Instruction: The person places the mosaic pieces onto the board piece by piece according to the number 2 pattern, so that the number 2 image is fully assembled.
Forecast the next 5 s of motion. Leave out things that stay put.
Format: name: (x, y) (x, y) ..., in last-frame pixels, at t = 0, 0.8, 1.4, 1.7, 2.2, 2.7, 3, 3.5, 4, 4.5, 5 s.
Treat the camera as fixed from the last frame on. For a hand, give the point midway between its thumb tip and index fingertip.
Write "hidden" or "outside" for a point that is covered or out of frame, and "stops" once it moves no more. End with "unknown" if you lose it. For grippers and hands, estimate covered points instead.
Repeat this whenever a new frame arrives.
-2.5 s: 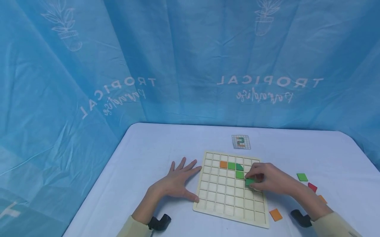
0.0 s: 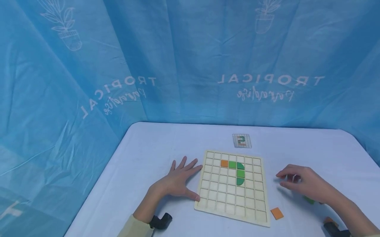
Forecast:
light green square tile: (303, 176) (303, 176) (303, 176) (303, 175) (303, 176) (301, 177) (299, 175) (293, 175) (283, 172) (270, 174) (256, 174)
right hand: (272, 180) (295, 180) (299, 176) (294, 175) (295, 177) (293, 177) (291, 175) (283, 175) (274, 171) (261, 174) (248, 175)

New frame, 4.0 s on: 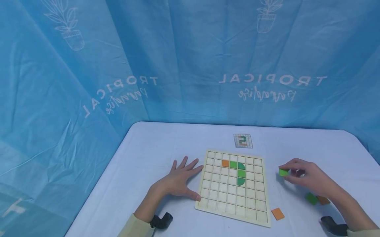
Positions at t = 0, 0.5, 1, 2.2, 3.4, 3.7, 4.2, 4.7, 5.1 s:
light green square tile: (284, 172) (271, 174) (257, 174) (235, 178) (232, 180) stops
right hand: (275, 172) (262, 174) (249, 175) (228, 179) (230, 180) (240, 176) (261, 175) (285, 171) (296, 174)

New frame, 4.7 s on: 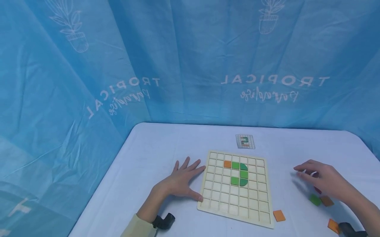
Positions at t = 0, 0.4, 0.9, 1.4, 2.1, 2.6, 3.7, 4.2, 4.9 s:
red quarter-circle tile: (318, 190) (318, 190) (318, 190) (316, 190) (314, 191) (312, 188) (288, 181) (277, 177) (259, 176)
right hand: (288, 172) (299, 174) (305, 181) (307, 188) (308, 191) (304, 189) (279, 181) (270, 177) (252, 177)

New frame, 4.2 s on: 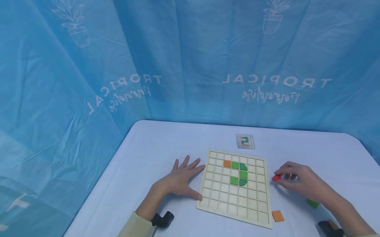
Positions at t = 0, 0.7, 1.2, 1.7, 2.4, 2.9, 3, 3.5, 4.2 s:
red quarter-circle tile: (277, 178) (259, 177) (248, 176) (236, 175) (226, 179) stops
right hand: (269, 178) (252, 177) (241, 177) (230, 176) (221, 180) (221, 181) (221, 180) (221, 180) (225, 177)

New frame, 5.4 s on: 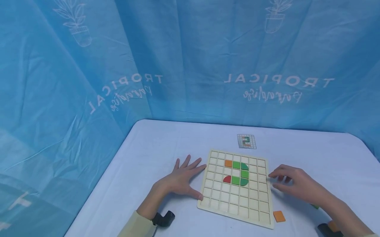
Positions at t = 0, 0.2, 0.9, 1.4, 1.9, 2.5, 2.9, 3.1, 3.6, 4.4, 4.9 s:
light green square tile: (315, 203) (315, 203) (315, 203) (315, 203) (315, 203) (315, 202) (315, 203) (316, 202) (317, 202) (311, 198) (300, 194)
right hand: (264, 181) (268, 182) (282, 187) (288, 190) (297, 194) (303, 199) (303, 202) (304, 202) (305, 201) (302, 197) (290, 193)

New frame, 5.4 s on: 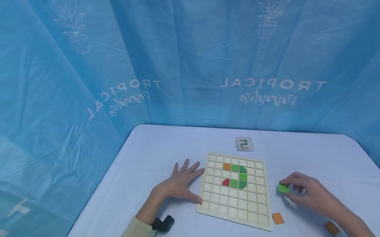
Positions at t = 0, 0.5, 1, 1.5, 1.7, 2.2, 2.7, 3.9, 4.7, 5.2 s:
light green square tile: (284, 189) (273, 187) (261, 186) (252, 186) (250, 185) (243, 185) (236, 185) (225, 191) stops
right hand: (276, 188) (265, 186) (253, 185) (246, 185) (243, 185) (237, 185) (230, 185) (219, 190) (222, 190) (234, 192)

